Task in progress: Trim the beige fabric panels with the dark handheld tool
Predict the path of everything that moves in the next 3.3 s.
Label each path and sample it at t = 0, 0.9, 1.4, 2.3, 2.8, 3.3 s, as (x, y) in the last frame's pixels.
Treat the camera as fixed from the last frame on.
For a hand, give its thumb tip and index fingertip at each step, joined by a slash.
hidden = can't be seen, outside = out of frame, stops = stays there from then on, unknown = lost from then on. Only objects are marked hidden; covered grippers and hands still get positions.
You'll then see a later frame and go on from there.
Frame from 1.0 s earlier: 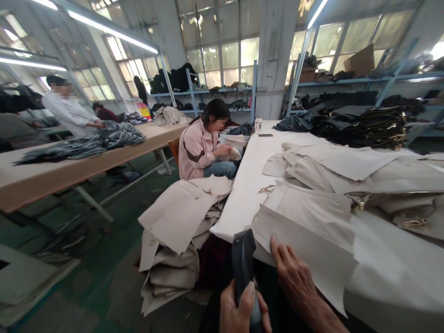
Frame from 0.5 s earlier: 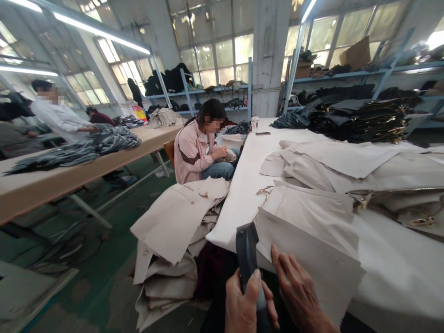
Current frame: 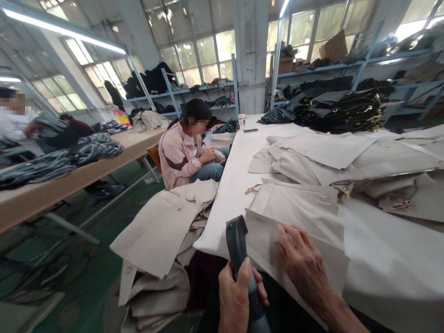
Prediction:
dark handheld electric trimmer: (240, 256) (257, 251) (265, 249) (284, 280) (289, 277) (296, 304)
beige fabric panel with gold clasp: (297, 231) (301, 233) (302, 233) (287, 233) (286, 236) (280, 235)
left hand: (250, 254)/(257, 275) (267, 249)/(273, 270) (277, 245)/(278, 263) (308, 306)/(306, 331) (314, 300)/(312, 320) (320, 327)/outside
right hand: (276, 241)/(273, 229) (277, 226)/(270, 220) (288, 228)/(277, 221) (311, 251)/(305, 252) (313, 263)/(308, 272) (305, 264)/(298, 271)

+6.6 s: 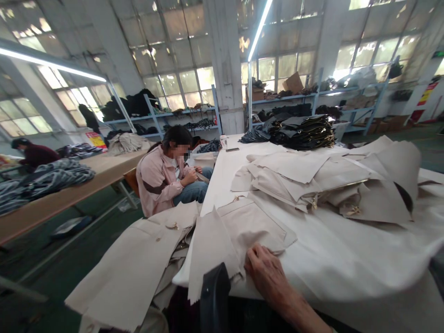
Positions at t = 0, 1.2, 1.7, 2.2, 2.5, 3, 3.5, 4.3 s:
dark handheld electric trimmer: hidden hidden hidden (273, 258) (256, 253) (266, 242) (268, 240) (265, 232)
beige fabric panel with gold clasp: (236, 236) (226, 248) (225, 259) (225, 257) (224, 254) (227, 254) (229, 255) (229, 250)
right hand: (253, 262)/(248, 263) (278, 251)/(285, 259) (289, 287)/(300, 309) (278, 231)/(277, 233) (268, 230)/(262, 228) (275, 238)/(267, 233) (279, 241)/(270, 219) (278, 238)/(270, 217)

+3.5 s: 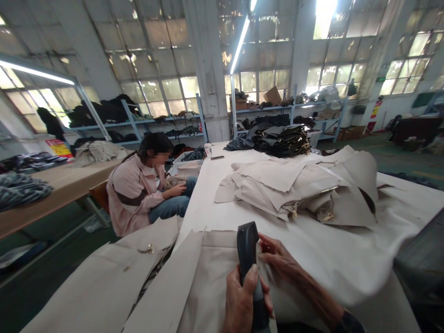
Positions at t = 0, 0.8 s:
dark handheld electric trimmer: (248, 260) (245, 250)
left hand: (256, 261)/(264, 281) (249, 254)/(258, 268)

